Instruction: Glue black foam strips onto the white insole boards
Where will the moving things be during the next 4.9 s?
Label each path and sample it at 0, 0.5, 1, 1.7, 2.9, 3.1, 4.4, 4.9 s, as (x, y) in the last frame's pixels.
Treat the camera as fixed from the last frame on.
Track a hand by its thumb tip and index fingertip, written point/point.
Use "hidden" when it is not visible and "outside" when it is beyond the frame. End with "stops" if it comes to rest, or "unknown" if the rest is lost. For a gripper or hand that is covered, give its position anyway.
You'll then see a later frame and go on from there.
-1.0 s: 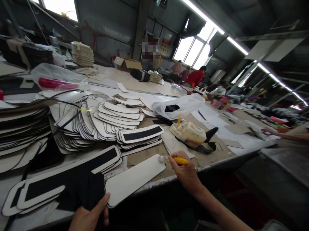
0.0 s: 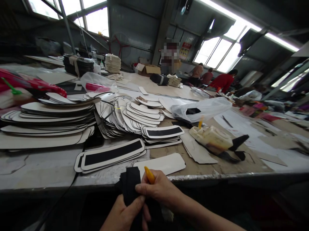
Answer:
yellow-handled glue brush: (154, 185) (168, 187) (184, 162) (149, 158) (153, 157) (172, 157) (181, 155) (194, 154)
bunch of black foam strips: (130, 187) (131, 191) (114, 186) (123, 164) (128, 160) (128, 159) hidden hidden
black foam strip: hidden (150, 181) (176, 174) (160, 168) stops
left hand: (145, 192)/(147, 216) (149, 197)/(152, 217) (132, 189)/(133, 197) (139, 164)/(137, 177) (143, 164)/(138, 179) (144, 164)/(138, 179) unknown
right hand: (137, 189)/(145, 188) (155, 167)/(156, 173) (171, 163)/(171, 162) (148, 166)/(147, 164) (153, 167)/(153, 162) (172, 165)/(172, 164) (177, 158)/(180, 157) (189, 153)/(190, 157)

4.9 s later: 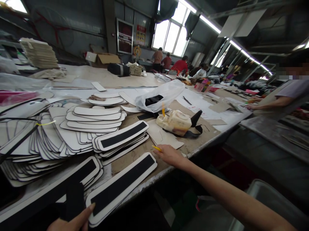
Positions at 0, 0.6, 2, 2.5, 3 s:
yellow-handled glue brush: (160, 150) (164, 158) (155, 172) (107, 174) (110, 160)
bunch of black foam strips: hidden (55, 219) outside hidden hidden
white insole board: (123, 185) (125, 182) (100, 195) (41, 220) (39, 204)
black foam strip: (124, 184) (125, 181) (100, 194) (41, 218) (39, 204)
right hand: (155, 151)/(157, 154) (151, 157)/(157, 158) (135, 168)/(144, 167) (83, 177)/(99, 177) (92, 154)/(102, 162)

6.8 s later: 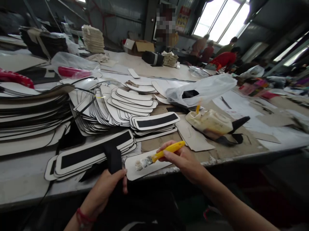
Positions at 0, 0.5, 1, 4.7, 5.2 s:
yellow-handled glue brush: (160, 155) (162, 154) (191, 147) hidden (199, 160)
right hand: (164, 152)/(162, 151) (164, 152)/(165, 150) (194, 147)/(191, 145) unknown

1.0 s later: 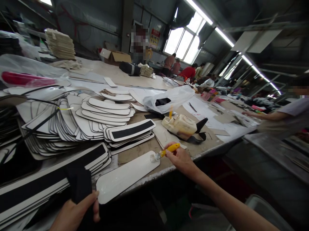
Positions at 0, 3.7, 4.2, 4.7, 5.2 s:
yellow-handled glue brush: (165, 152) hidden (164, 165) (146, 162) (112, 173)
bunch of black foam strips: (80, 184) hidden hidden hidden (72, 187)
black foam strip: hidden hidden (145, 171) (143, 178) (129, 181)

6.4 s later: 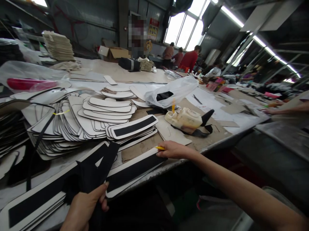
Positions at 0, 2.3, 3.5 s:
yellow-handled glue brush: (162, 149) (164, 144) (153, 158)
bunch of black foam strips: (91, 176) (93, 176) outside
white insole board: (136, 171) (136, 170) (100, 185)
black foam strip: (136, 171) (137, 169) (97, 185)
left hand: (110, 180)/(101, 202) (113, 179)/(106, 201) (27, 224)/outside
right hand: (159, 155)/(160, 156) (160, 150)/(165, 151) (139, 148)/(145, 149)

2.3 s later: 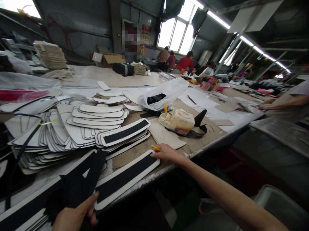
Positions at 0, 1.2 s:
yellow-handled glue brush: (157, 149) (140, 166)
bunch of black foam strips: (77, 189) outside
white insole board: (127, 178) (78, 202)
black foam strip: (127, 177) (78, 200)
left hand: (101, 191)/(91, 216) outside
right hand: (153, 155)/(158, 156) (124, 156)/(132, 156)

